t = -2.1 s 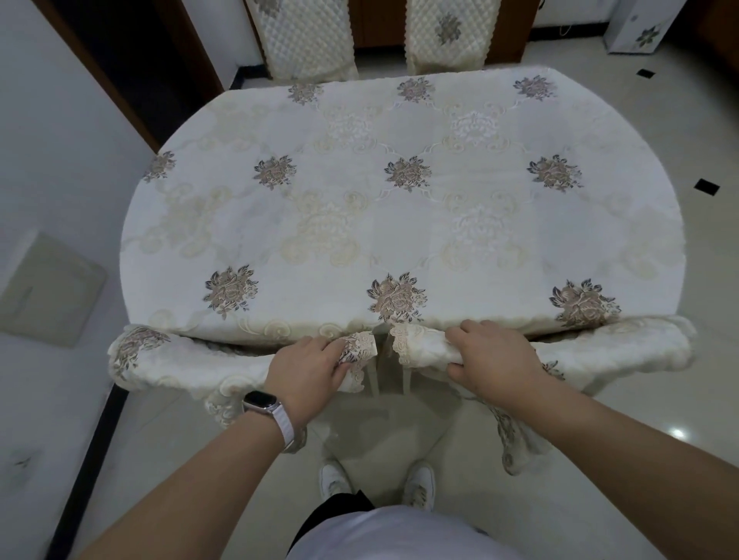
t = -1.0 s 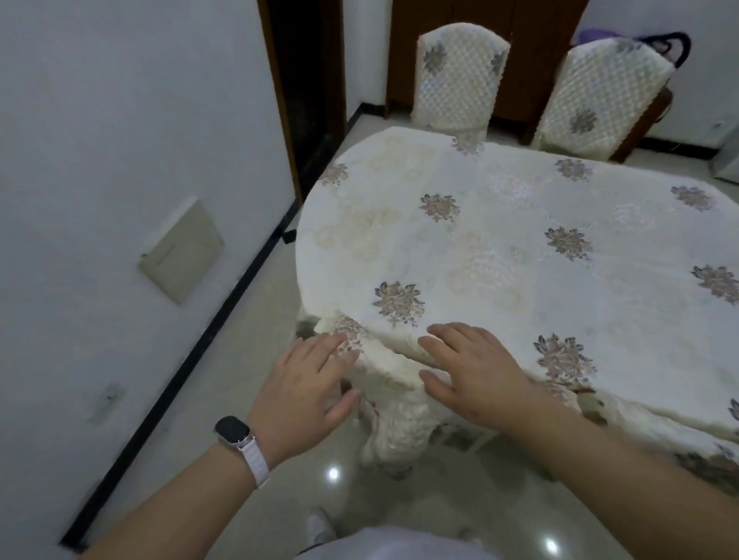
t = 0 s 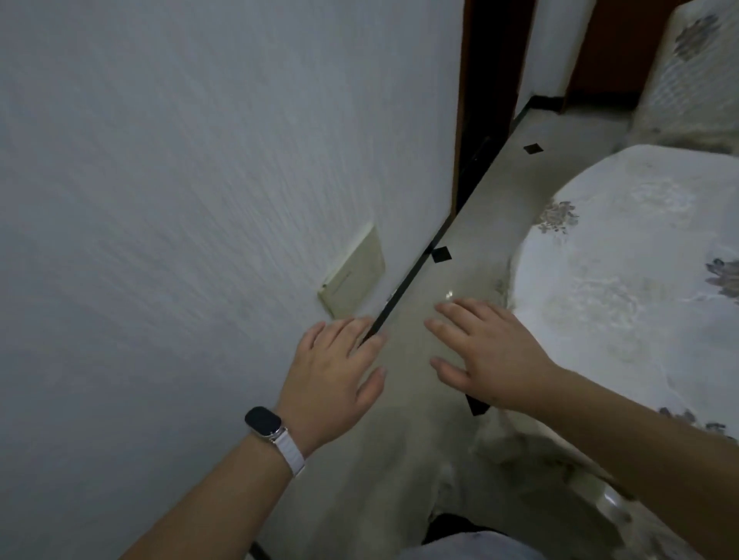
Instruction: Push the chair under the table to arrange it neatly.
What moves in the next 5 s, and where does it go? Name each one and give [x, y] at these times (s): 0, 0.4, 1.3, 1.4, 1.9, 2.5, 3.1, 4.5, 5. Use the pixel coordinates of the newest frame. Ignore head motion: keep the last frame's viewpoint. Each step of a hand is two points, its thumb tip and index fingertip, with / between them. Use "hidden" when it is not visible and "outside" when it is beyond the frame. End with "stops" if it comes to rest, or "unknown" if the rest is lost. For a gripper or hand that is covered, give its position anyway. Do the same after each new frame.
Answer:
left hand: [379, 369]/[377, 338] [376, 220]/[373, 204] [442, 95]/[449, 88] [455, 89]/[462, 81] [518, 40]/[524, 33] outside outside outside outside
right hand: [436, 361]/[435, 324] [424, 217]/[427, 198] [472, 101]/[487, 94] [486, 96]/[500, 91] [552, 39]/[565, 37] outside outside outside outside

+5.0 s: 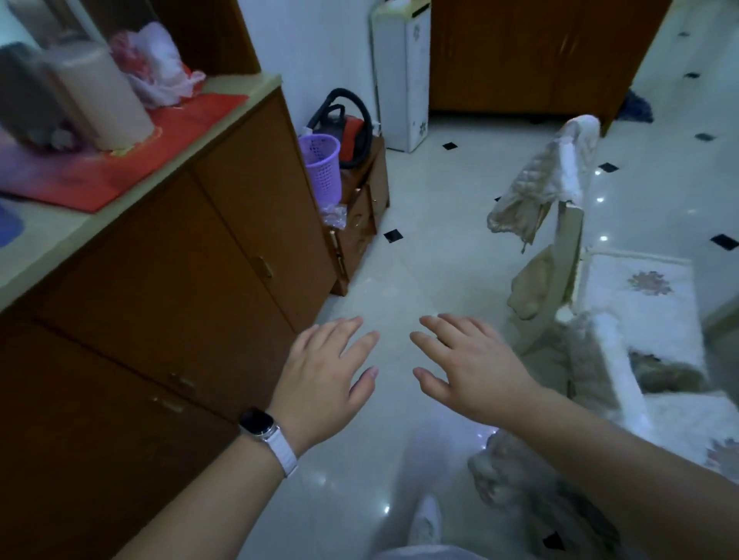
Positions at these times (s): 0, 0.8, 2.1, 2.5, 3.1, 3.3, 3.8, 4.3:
dining chair with cream quilted floral cover: [606, 387] [606, 387] [656, 441] [675, 443] outside outside outside outside
left hand: [370, 370]/[370, 338] [528, 268]/[549, 254] [618, 394]/[642, 384] [627, 394]/[645, 385] outside outside outside outside
right hand: [421, 370]/[425, 341] [568, 322]/[598, 316] [646, 507]/[681, 518] [670, 516]/[695, 527] outside outside outside outside

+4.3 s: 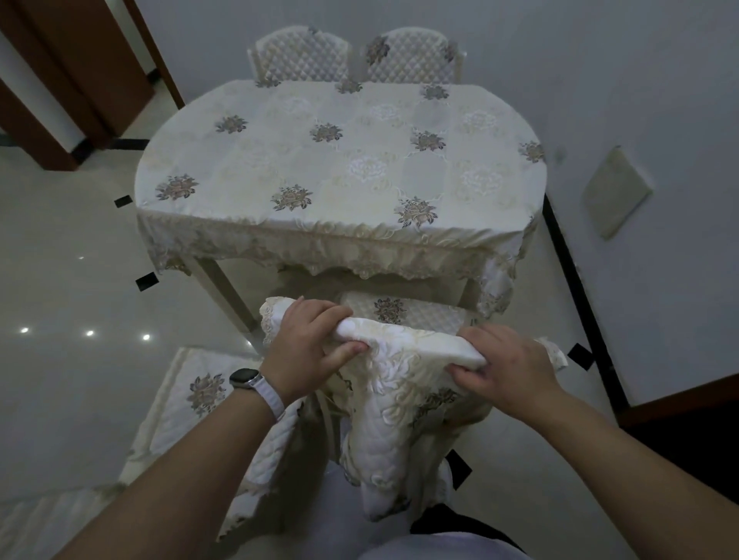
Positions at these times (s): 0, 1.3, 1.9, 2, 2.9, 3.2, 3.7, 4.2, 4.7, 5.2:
dining chair with cream quilted floral cover: [398, 369] [447, 272] [395, 243] [391, 241] [421, 243] [443, 246] [419, 242] [384, 235] [407, 235] [443, 234]
left hand: [366, 340]/[348, 316] [409, 238]/[390, 228] [370, 203]/[364, 192] [365, 201]/[359, 191] [394, 212]/[384, 200] [416, 216]/[402, 207] [390, 212]/[383, 194] [361, 200]/[356, 190] [383, 204]/[375, 195] [418, 211]/[408, 196]
right hand: [452, 364]/[461, 343] [487, 234]/[491, 218] [443, 222]/[454, 210] [437, 221]/[450, 211] [470, 224]/[476, 212] [490, 220]/[492, 210] [464, 220]/[473, 209] [429, 219]/[442, 211] [451, 218]/[461, 206] [483, 218]/[490, 207]

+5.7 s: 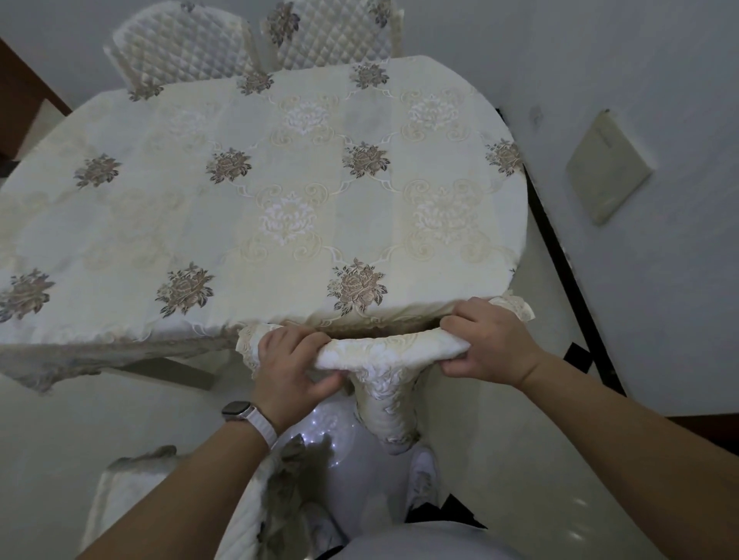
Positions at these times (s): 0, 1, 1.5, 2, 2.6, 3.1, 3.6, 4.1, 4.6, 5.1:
left hand: [342, 369]/[328, 342] [343, 390]/[330, 363] [324, 483]/[313, 435] outside unknown
right hand: [443, 355]/[453, 334] [449, 378]/[450, 354] [444, 426]/[437, 392] outside outside unknown

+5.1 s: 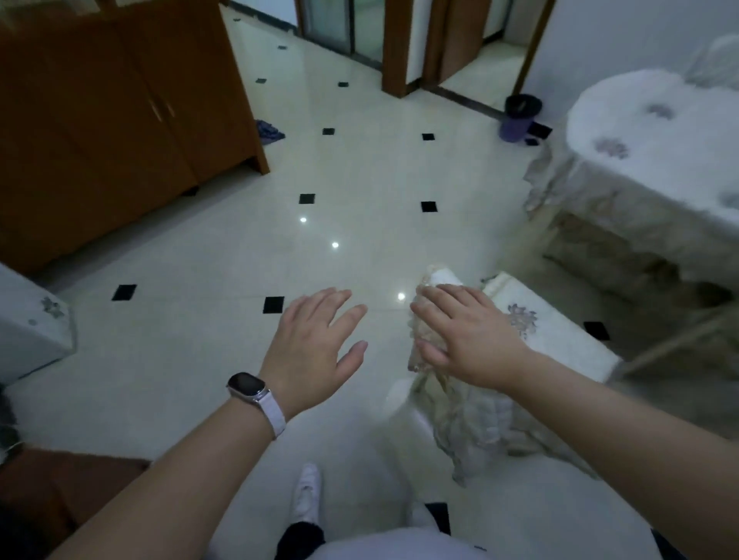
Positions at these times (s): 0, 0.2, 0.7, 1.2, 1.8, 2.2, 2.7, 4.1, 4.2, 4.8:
dining chair with cream quilted cover, flower on top edge: [491, 398] [491, 398] [491, 398] [498, 376] [498, 377] [512, 366] [540, 328] [584, 276] [588, 276] [619, 281]
left hand: [358, 341]/[356, 311] [355, 309]/[361, 283] [441, 333]/[456, 313] [480, 335]/[481, 314] [482, 333]/[483, 318] [496, 303]/[506, 291] [551, 245]/[552, 235] [633, 172]/[623, 161] [638, 176]/[629, 164] [673, 182]/[673, 170]
right hand: [424, 342]/[424, 312] [418, 332]/[430, 304] [519, 410]/[548, 393] [561, 415]/[583, 398] [559, 415]/[571, 404] [581, 383]/[596, 372] [619, 305]/[647, 312] [706, 219]/[729, 209] [718, 223]/outside outside

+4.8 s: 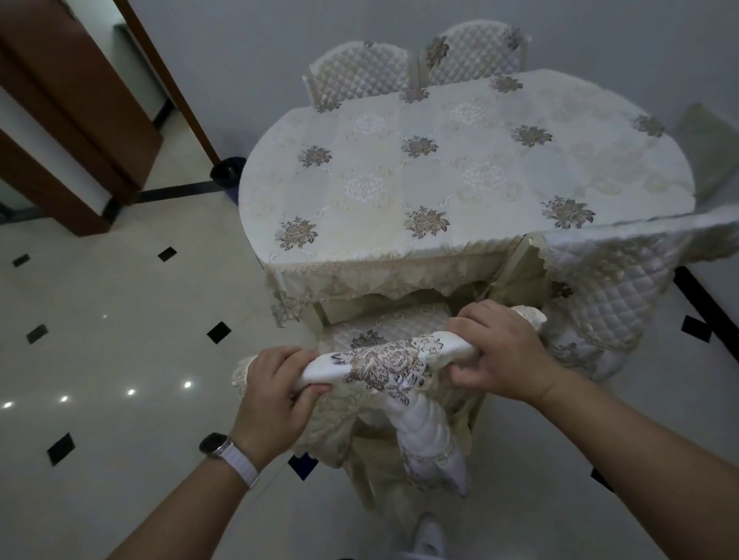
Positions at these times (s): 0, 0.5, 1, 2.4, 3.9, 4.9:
dining chair with cream quilted cover, flower on top edge: [395, 398] [401, 375] [371, 346] [387, 273] [381, 267] [403, 272]
left hand: [325, 380]/[316, 355] [342, 350]/[334, 330] [314, 314]/[314, 297] [332, 252]/[326, 241] [330, 252]/[330, 239] [350, 269]/[356, 254]
right hand: [450, 361]/[451, 333] [463, 347]/[470, 320] [426, 327]/[435, 305] [433, 252]/[438, 236] [423, 257]/[427, 243] [443, 264]/[444, 251]

